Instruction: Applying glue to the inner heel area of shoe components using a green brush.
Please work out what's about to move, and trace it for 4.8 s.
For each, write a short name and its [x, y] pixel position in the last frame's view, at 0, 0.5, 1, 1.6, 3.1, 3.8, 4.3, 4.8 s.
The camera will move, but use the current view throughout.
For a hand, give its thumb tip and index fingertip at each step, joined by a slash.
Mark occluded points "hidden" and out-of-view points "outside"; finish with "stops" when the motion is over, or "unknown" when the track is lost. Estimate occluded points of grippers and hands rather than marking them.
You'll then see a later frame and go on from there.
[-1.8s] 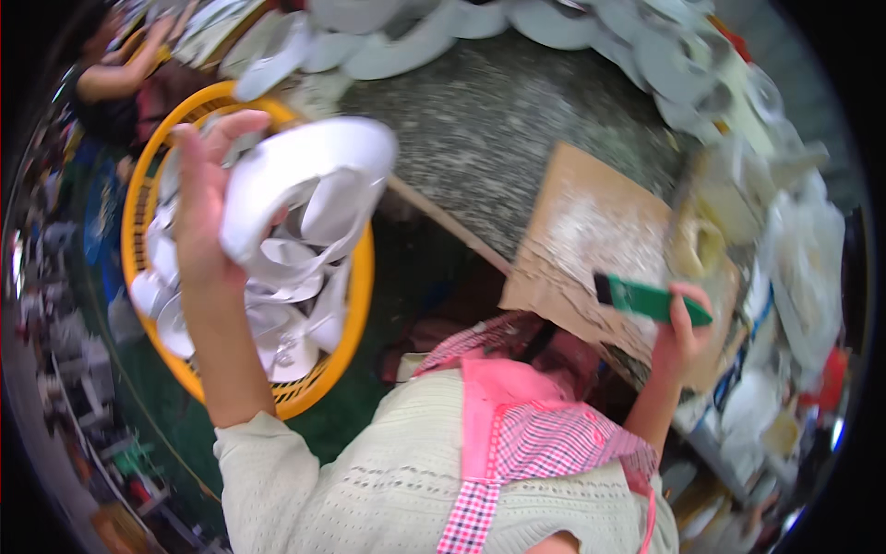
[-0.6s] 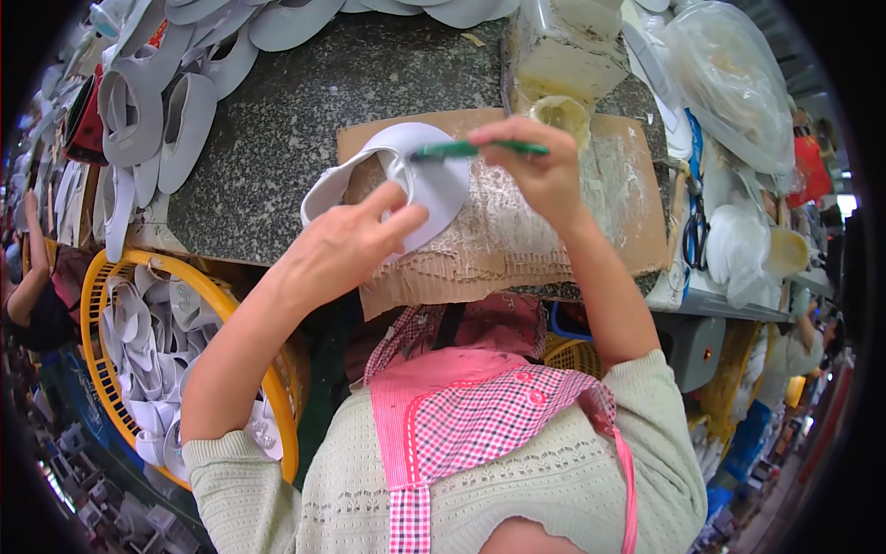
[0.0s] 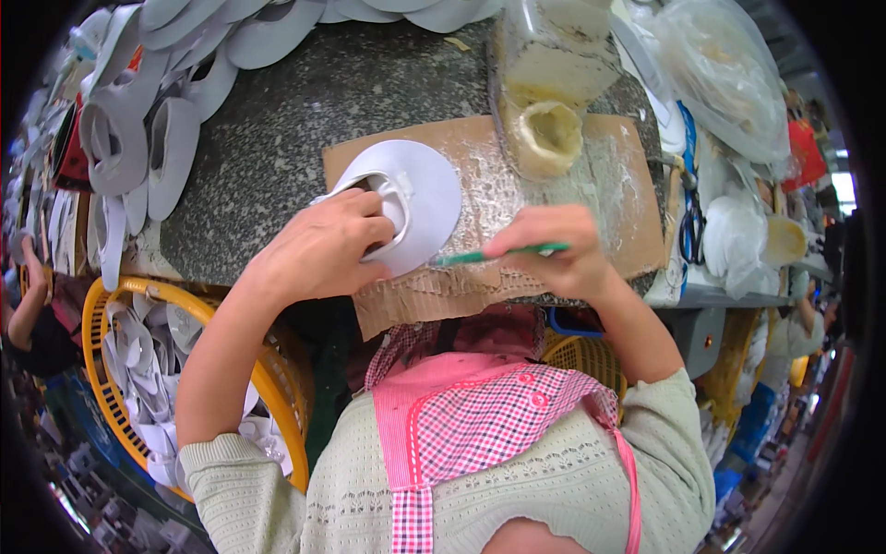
green glue brush: [498, 253] [644, 158] [470, 271] [594, 153] [448, 307] [542, 241] [639, 181] [503, 181]
white shoe upper: [396, 205] [365, 194] [351, 186] [371, 191] [394, 216] [395, 225] [408, 177] [430, 157]
left hand: [380, 272]/[385, 236] [363, 207]/[367, 186] [252, 187]/[345, 162] [373, 178]/[363, 188] [329, 287]/[327, 264] [345, 295]/[338, 270] [328, 210]/[333, 170] [372, 147]/[381, 122]
right hand: [507, 258]/[496, 244] [661, 156]/[658, 145] [472, 261]/[455, 263] [588, 151]/[585, 138] [453, 315]/[450, 305] [543, 238]/[545, 227] [651, 185]/[653, 172] [509, 192]/[505, 181]

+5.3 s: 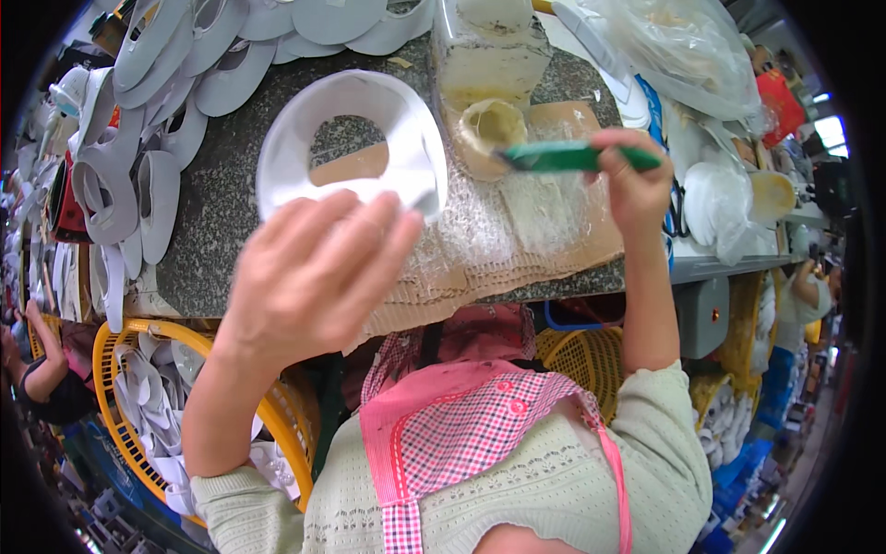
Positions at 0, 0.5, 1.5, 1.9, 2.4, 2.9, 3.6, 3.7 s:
green glue brush: [579, 158] [439, 192] [367, 224] [354, 230] [407, 237] [434, 245] [478, 255] [475, 242]
white shoe upper: [352, 150] [399, 192] [351, 232] [352, 232] [357, 231] [359, 226] hidden hidden
left hand: [379, 244]/[389, 225] [402, 317]/[407, 298] [350, 319]/[346, 298] [354, 322]/[351, 298] [355, 317]/[354, 298] [351, 312]/[352, 292] unknown
right hand: [601, 151]/[596, 138] [441, 189]/[432, 178] [379, 234]/[362, 230] [362, 238]/[343, 240] [411, 252]/[392, 251] [419, 224]/[413, 218] [497, 231]/[487, 228] [496, 218]/[487, 212]

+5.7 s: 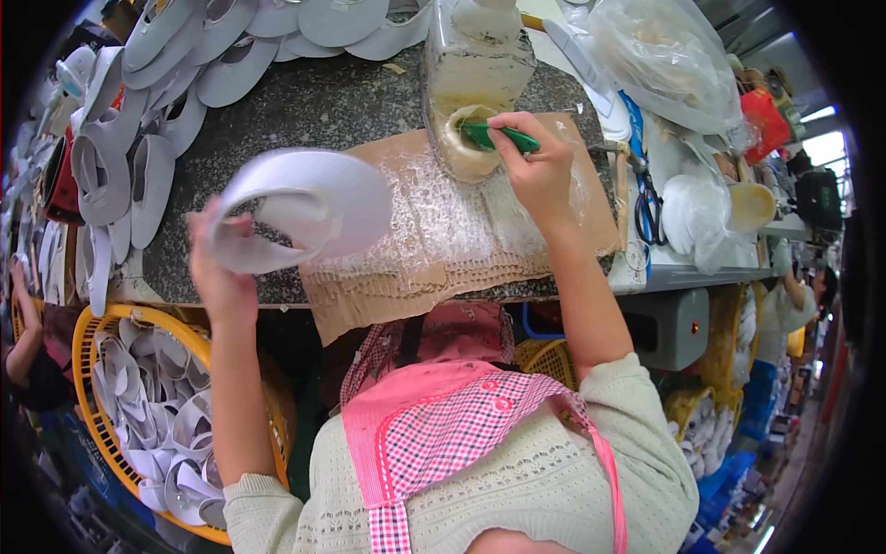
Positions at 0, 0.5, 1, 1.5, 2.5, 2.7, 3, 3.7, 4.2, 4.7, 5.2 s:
green glue brush: [498, 137] [538, 181] [482, 207] [392, 189] [487, 179] [415, 202] [387, 160] [564, 154] [478, 181] [429, 269] [387, 270]
white shoe upper: [298, 211] [293, 194] [349, 227] [337, 232] [349, 199] [327, 199] [314, 202] [358, 196] [347, 235] [342, 226] [336, 230]
left hand: [190, 247]/[192, 221] [282, 251]/[275, 219] [351, 294]/[349, 264] [352, 285]/[327, 276] [299, 186]/[346, 184] [254, 184]/[331, 180] [213, 195]/[306, 176] [318, 241]/[326, 205] [358, 212]/[355, 186] [311, 186]/[359, 177] [277, 280]/[267, 267]
right hand: [509, 128]/[512, 119] [555, 165]/[555, 156] [493, 198]/[486, 187] [398, 204]/[388, 198] [508, 167]/[505, 149] [431, 200]/[427, 187] [401, 174]/[395, 157] [568, 162]/[568, 151] [500, 187]/[502, 171] [437, 269]/[433, 263] [401, 276]/[393, 265]

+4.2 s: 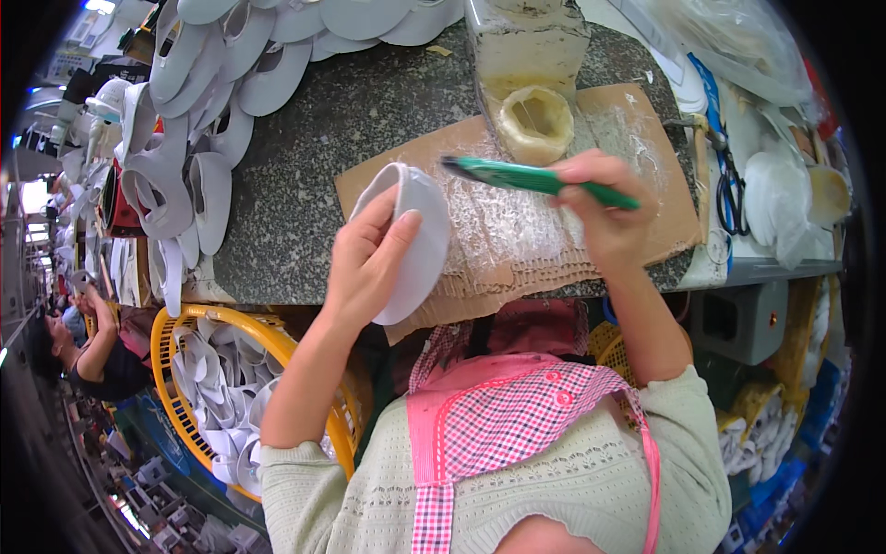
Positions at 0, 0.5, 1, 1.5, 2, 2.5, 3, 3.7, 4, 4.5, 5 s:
green glue brush: [540, 181] [489, 281] [448, 278] [501, 220] [638, 139] [526, 219] [439, 224] [569, 178] [476, 229] [401, 233] [421, 250]
white shoe upper: [404, 242] [398, 234] [399, 228] [396, 241] [457, 228] [347, 202] [348, 185] [403, 204] [421, 197] [403, 223] [398, 227]
left hand: [412, 220]/[410, 187] [356, 201]/[415, 175] [342, 282]/[332, 269] [357, 296]/[355, 273] [422, 258]/[434, 209] [291, 208]/[290, 192] [322, 175]/[326, 157] [436, 297]/[433, 286] [439, 307]/[438, 297] [398, 298]/[398, 274] [399, 312]/[401, 288]
right hand: [566, 188]/[567, 169] [499, 279]/[493, 275] [463, 283]/[454, 274] [511, 213]/[505, 199] [655, 131]/[651, 118] [547, 228]/[539, 214] [447, 226]/[434, 222] [581, 159]/[571, 151] [475, 194]/[469, 185] [416, 223]/[401, 218] [431, 258]/[419, 261]

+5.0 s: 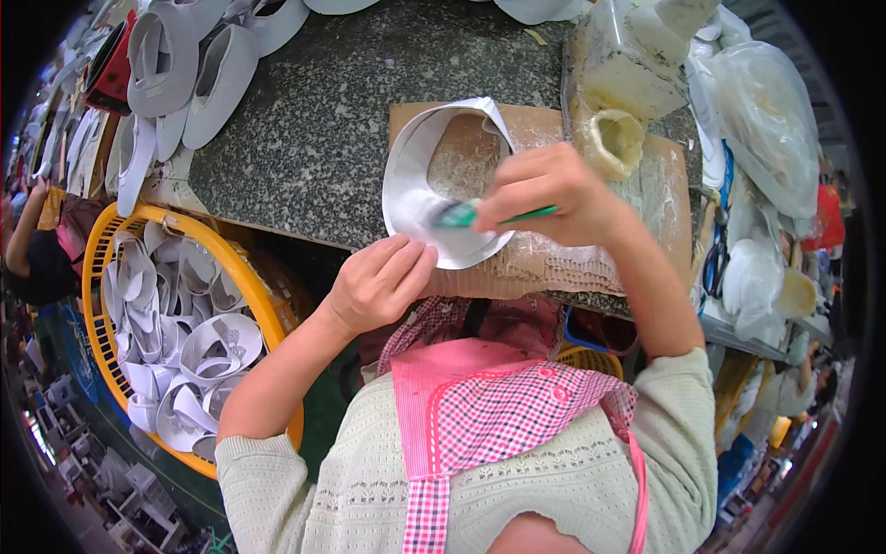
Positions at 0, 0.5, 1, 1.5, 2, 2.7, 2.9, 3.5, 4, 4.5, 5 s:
green glue brush: [491, 215] [503, 175] [565, 247] [546, 250] [584, 224] [657, 220] [672, 159] [653, 176] [565, 154] [656, 134] [619, 146]
white shoe upper: [447, 183] [455, 183] [488, 58] outside hidden hidden hidden hidden hidden hidden hidden
white shoe upper: hidden hidden hidden hidden hidden [208, 321] [193, 236] [457, 152] [468, 183] [498, 117] [483, 142]
left hand: [415, 274]/[431, 248] [421, 270]/[434, 249] [385, 52]/[386, 47] outside [250, 102]/[242, 75] [148, 284]/[150, 274] [73, 249]/[136, 197] [415, 229]/[423, 209] [438, 258]/[443, 228] [453, 179]/[452, 150] [457, 98]/[469, 122]
right hand: [498, 226]/[488, 225] [507, 199]/[498, 188] [591, 229]/[580, 222] [563, 237]/[556, 228] [608, 213]/[605, 203] [683, 207]/[685, 195] [682, 152]/[685, 143] [667, 169]/[665, 160] [567, 172]/[564, 160] [663, 129]/[663, 117] [645, 148]/[642, 132]

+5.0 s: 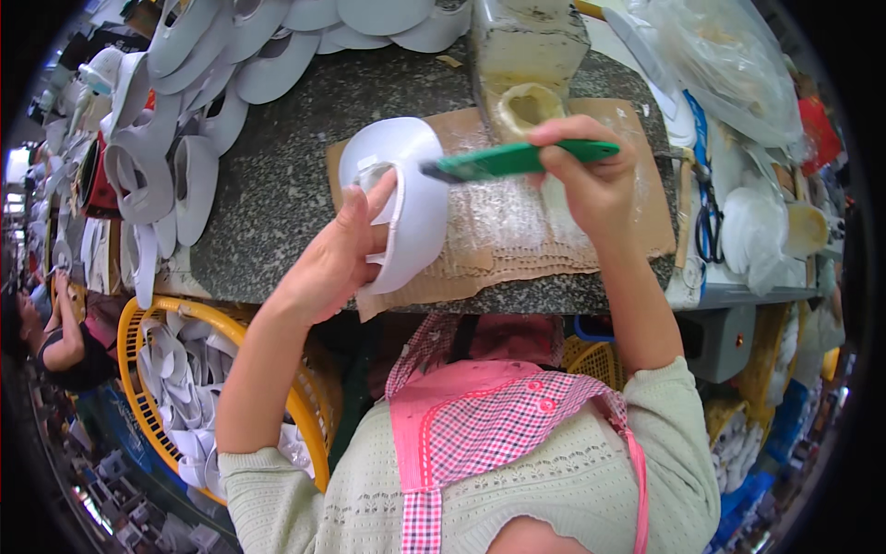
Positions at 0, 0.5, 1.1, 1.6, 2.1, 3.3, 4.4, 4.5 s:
green glue brush: [519, 159] [451, 209] [569, 168] [640, 147] [498, 275] [483, 236] [558, 215] [552, 216]
white shoe upper: [396, 198] [353, 201] [383, 189] [400, 190] [402, 219] [394, 202] [386, 179] [378, 186]
left hand: [344, 179]/[391, 177] [267, 198]/[355, 178] [370, 147]/[395, 162] [375, 265]/[393, 236] [293, 199]/[401, 166] [345, 259]/[335, 229] [327, 191]/[331, 153] [320, 180]/[327, 137]
right hand: [548, 150]/[541, 135] [452, 207]/[443, 196] [572, 173]/[570, 160] [658, 145]/[652, 133] [506, 262]/[503, 251] [489, 248]/[480, 242] [571, 215]/[573, 198] [561, 221]/[564, 204]

